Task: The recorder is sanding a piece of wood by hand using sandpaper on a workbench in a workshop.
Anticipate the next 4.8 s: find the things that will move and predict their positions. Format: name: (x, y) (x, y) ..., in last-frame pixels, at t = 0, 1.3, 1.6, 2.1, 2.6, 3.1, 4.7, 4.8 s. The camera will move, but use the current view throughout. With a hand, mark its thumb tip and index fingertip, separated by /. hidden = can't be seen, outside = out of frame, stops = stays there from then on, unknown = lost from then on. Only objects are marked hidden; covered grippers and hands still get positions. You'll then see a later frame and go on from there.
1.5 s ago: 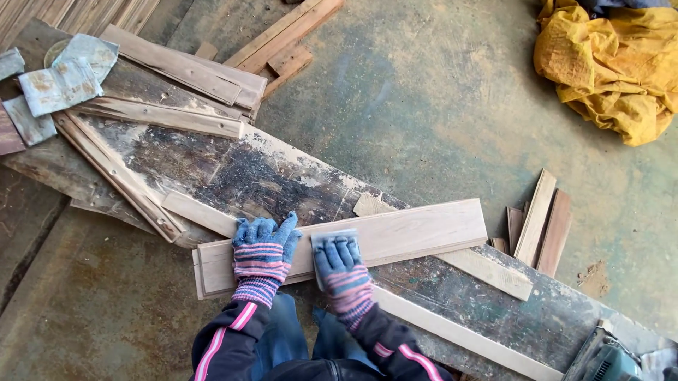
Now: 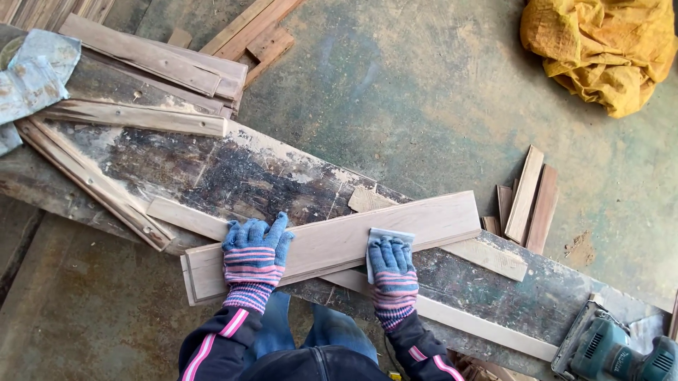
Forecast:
folded light blue sandpaper: (390, 244) (457, 201) (334, 228) (345, 226) (383, 233) (381, 236) (336, 223) (375, 210)
right hand: (386, 262)/(382, 239) (425, 218)/(418, 199) (339, 248)/(328, 224) (365, 240)/(365, 223) (411, 240)/(407, 220) (381, 253)/(378, 235) (336, 242)/(326, 220) (377, 231)/(362, 209)

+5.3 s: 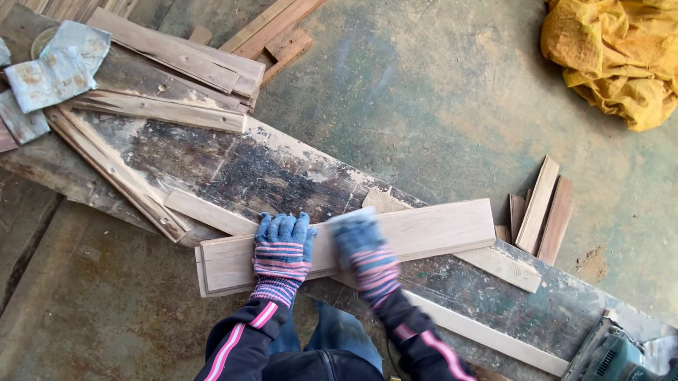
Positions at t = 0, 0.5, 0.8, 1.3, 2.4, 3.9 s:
pale grooved wooden plank: (345, 246) (346, 246) (344, 246) (345, 244) (359, 254) (366, 249)
folded light blue sandpaper: (352, 223) (342, 240) (485, 209) (477, 231) (475, 243) (248, 270)
left hand: (313, 234)/(304, 214) (313, 234)/(304, 213) (313, 233)/(303, 213) (314, 233)/(304, 213) (261, 256)/(213, 234) (253, 252)/(236, 254)
right hand: (358, 249)/(351, 225) (357, 254)/(355, 231) (455, 214)/(460, 202) (455, 244)/(457, 227) (462, 252)/(456, 238) (259, 293)/(243, 278)

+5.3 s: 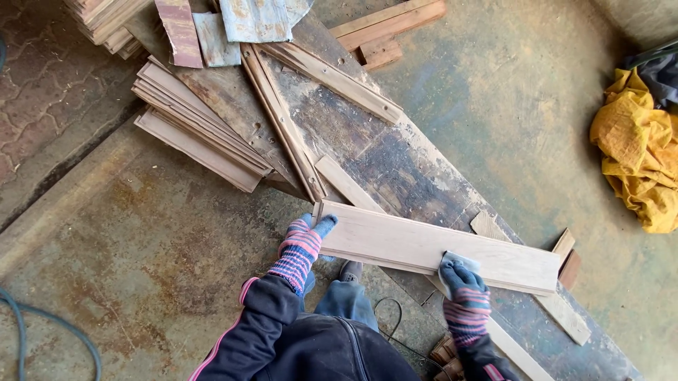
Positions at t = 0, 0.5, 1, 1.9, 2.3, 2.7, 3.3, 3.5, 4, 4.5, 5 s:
pale grooved wooden plank: (435, 248) (434, 247) (434, 247) (437, 246) (431, 242) (423, 246) (448, 241) (443, 243) (437, 236) stops
folded light blue sandpaper: (459, 266) (467, 267) (464, 234) (389, 214) (499, 243) (406, 228) (515, 255) (433, 248) (438, 244) (504, 246) (544, 249)
left hand: (336, 225)/(310, 224) (334, 222)/(309, 224) (333, 221)/(306, 222) (334, 220)/(309, 223) (331, 216)/(311, 215) (318, 213)/(294, 214) (422, 213)/(412, 189) (421, 215)/(411, 191) (420, 212)/(409, 187) stops
right hand: (443, 280)/(433, 262) (453, 279)/(443, 265) (452, 248)/(450, 231) (378, 233)/(377, 215) (486, 255)/(483, 234) (405, 250)/(394, 230) (504, 264)/(496, 252) (427, 267)/(420, 254) (440, 263)/(430, 247) (495, 254)/(494, 241) (526, 252)/(528, 241)

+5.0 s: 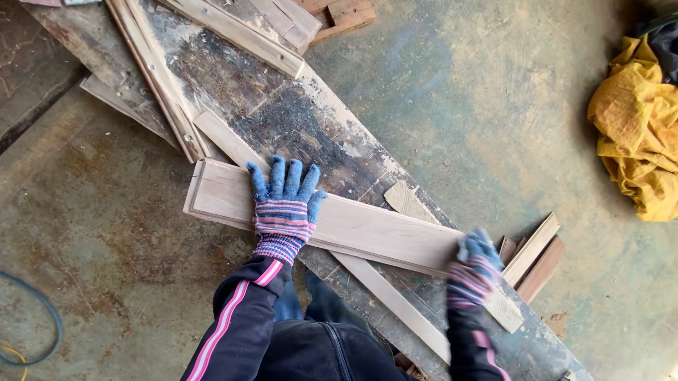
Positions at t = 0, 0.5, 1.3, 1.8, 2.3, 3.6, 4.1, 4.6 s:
pale grooved wooden plank: (338, 221) (339, 220) (340, 218) (352, 228) (345, 227) (346, 225) (352, 237) (352, 234)
folded light blue sandpaper: (476, 242) (497, 246) (363, 240) (332, 243) (411, 258) (534, 280) (437, 266) (475, 273)
left hand: (321, 195)/(313, 166) (321, 190)/(312, 163) (318, 190)/(310, 163) (326, 207)/(327, 177) (324, 206)/(326, 177) (341, 211)/(345, 179) (397, 233)/(391, 208) (394, 230)/(392, 206)
right hand: (457, 244)/(460, 232) (477, 245)/(481, 235) (356, 258)/(349, 242) (328, 255)/(329, 246) (392, 265)/(386, 256) (513, 290)/(505, 277) (423, 277)/(419, 266) (457, 283)/(453, 270)

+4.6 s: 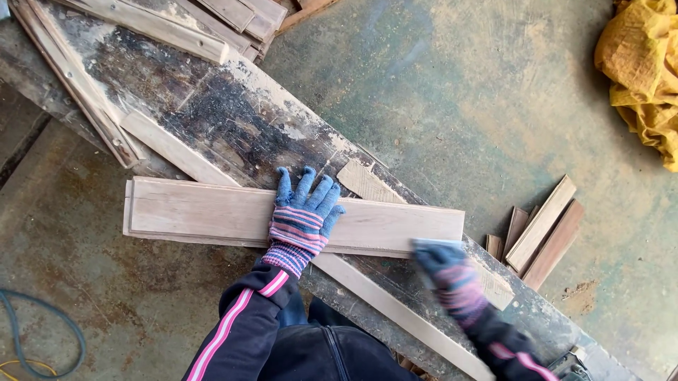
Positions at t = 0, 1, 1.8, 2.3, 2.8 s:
folded light blue sandpaper: (436, 251) (450, 246) (492, 251) (419, 243) (398, 243)
right hand: (418, 263)/(413, 250) (430, 265)/(421, 249) (485, 270)/(478, 255) (404, 259)/(395, 244) (397, 264)/(382, 244)

